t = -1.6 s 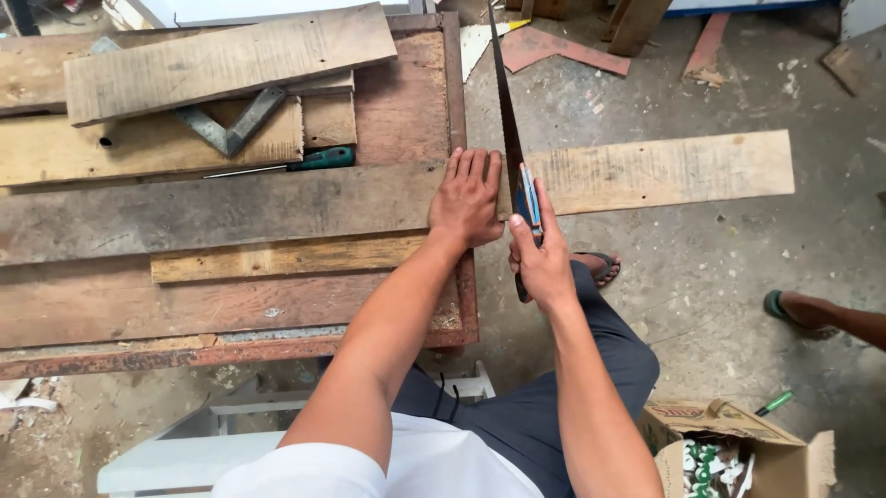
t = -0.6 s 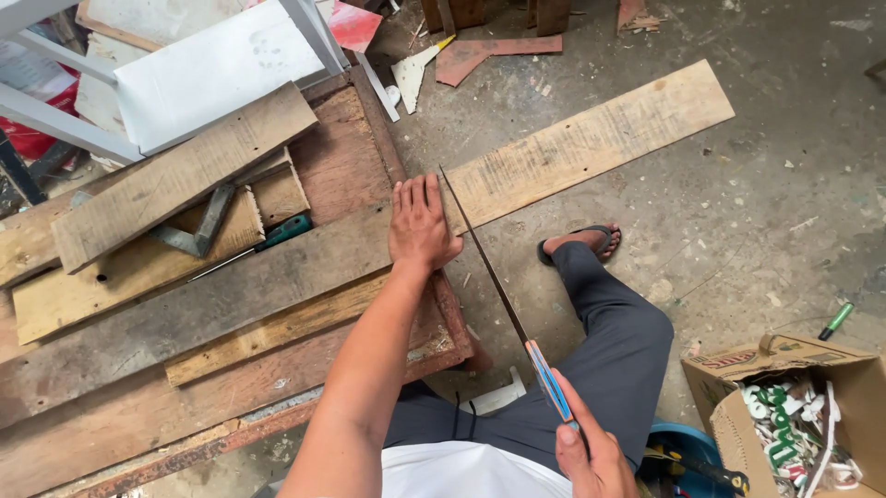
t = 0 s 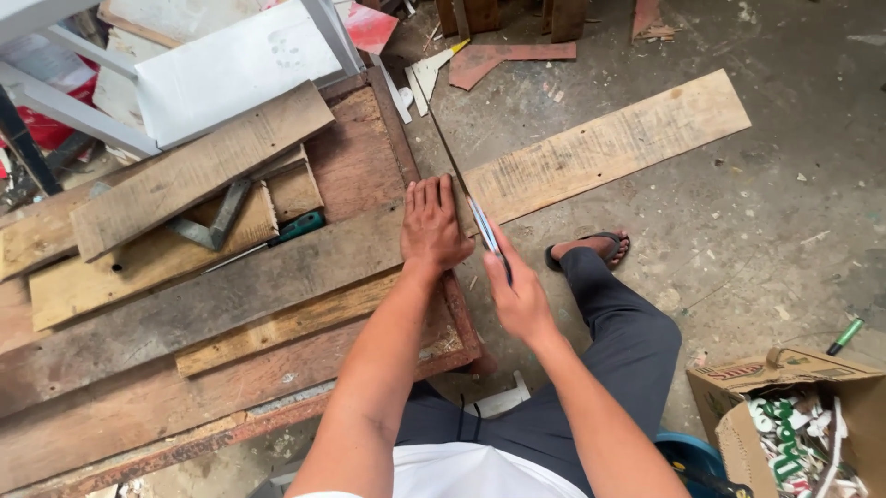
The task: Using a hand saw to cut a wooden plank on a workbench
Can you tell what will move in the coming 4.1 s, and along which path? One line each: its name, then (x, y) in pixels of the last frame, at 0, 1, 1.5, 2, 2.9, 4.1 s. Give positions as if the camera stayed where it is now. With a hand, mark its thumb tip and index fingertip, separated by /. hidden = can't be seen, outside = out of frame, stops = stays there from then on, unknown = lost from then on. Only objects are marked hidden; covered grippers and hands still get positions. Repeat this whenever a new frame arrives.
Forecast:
hand saw with blue handle: (462, 183) (459, 187) (496, 278) (459, 191) (449, 179) (451, 178)
right hand: (489, 256)/(489, 219) (491, 267)/(487, 241) (524, 357)/(527, 316) (489, 267)/(486, 249) (473, 246)/(482, 213) (479, 229)/(469, 221)

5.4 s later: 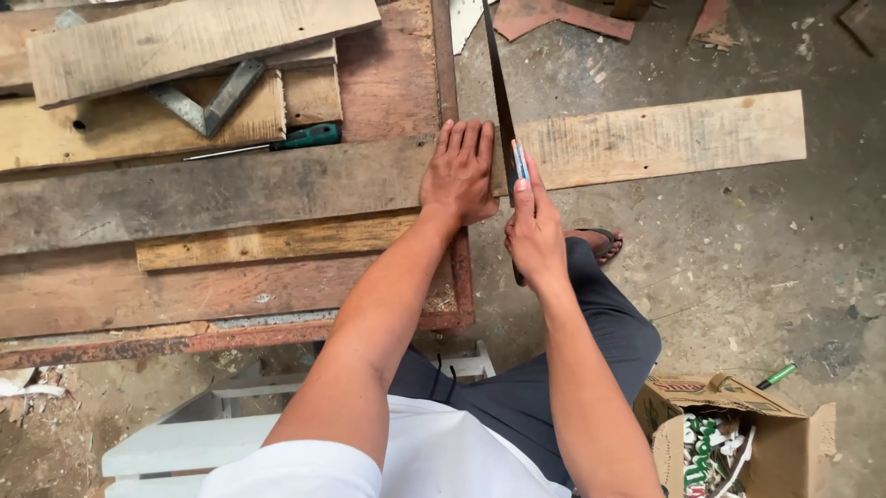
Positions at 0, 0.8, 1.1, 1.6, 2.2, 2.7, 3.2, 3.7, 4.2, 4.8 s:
hand saw with blue handle: (507, 131) (509, 146) (503, 124) (510, 148) (527, 262) (515, 173) (520, 222) (512, 134) (511, 133) (536, 320)
left hand: (488, 201)/(489, 127) (492, 217)/(491, 140) (498, 200)/(489, 120) (501, 199)/(486, 123) (505, 196)/(487, 116) (492, 194)/(487, 122) (493, 194)/(488, 122) (494, 195)/(488, 120) (495, 195)/(488, 121) (505, 194)/(489, 114)
right hand: (524, 182)/(522, 158) (522, 221)/(526, 188) (509, 196)/(518, 164) (519, 221)/(523, 181) (547, 339)/(551, 300) (531, 254)/(533, 218) (538, 298)/(540, 263) (527, 219)/(552, 184) (535, 213)/(510, 251) (566, 419)/(548, 455)

